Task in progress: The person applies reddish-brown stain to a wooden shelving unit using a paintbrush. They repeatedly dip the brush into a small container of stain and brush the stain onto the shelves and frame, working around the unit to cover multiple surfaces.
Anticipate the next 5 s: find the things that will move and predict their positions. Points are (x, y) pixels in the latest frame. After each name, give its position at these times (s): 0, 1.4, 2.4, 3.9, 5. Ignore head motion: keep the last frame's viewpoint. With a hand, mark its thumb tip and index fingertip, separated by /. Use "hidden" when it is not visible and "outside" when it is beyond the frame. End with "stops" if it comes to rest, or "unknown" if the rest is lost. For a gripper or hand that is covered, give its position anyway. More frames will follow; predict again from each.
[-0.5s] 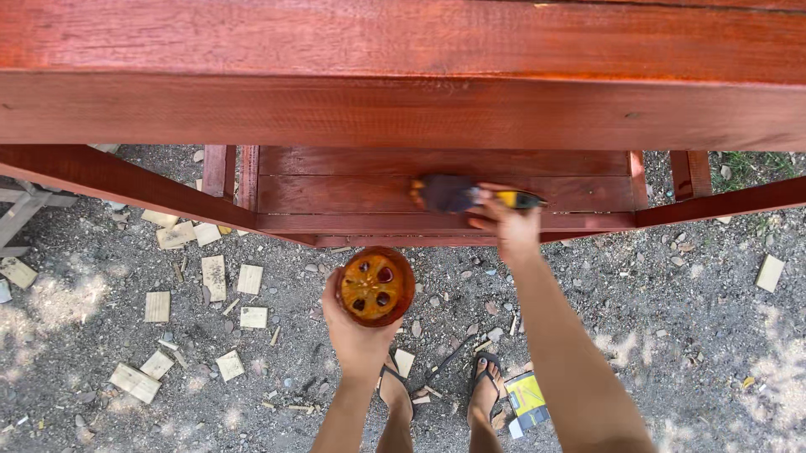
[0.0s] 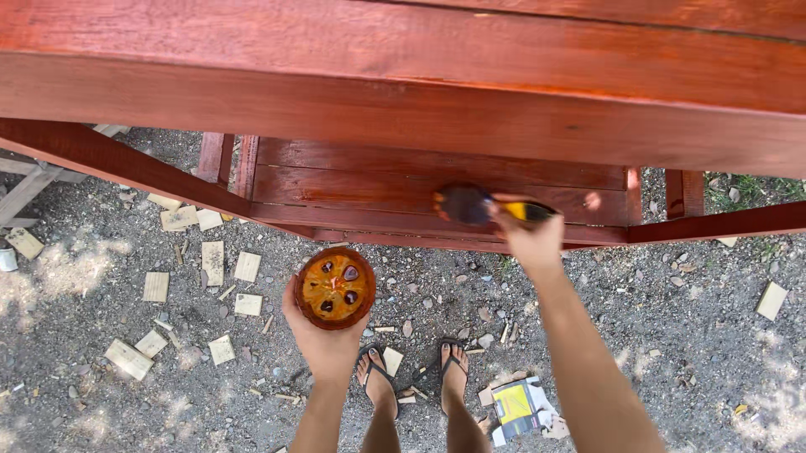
small round stain container: (335, 288) (417, 278) (399, 283) (252, 281) (257, 276)
paintbrush with yellow and black handle: (492, 208) (618, 230) (547, 220) (401, 181) (371, 178)
left hand: (369, 309)/(294, 280) (449, 297)/(379, 269) (435, 298)/(358, 278) (290, 295)/(202, 283) (294, 289)/(208, 272)
right hand: (491, 208)/(493, 199) (595, 239)/(600, 225) (546, 231)/(548, 218) (394, 186)/(400, 173) (365, 176)/(369, 166)

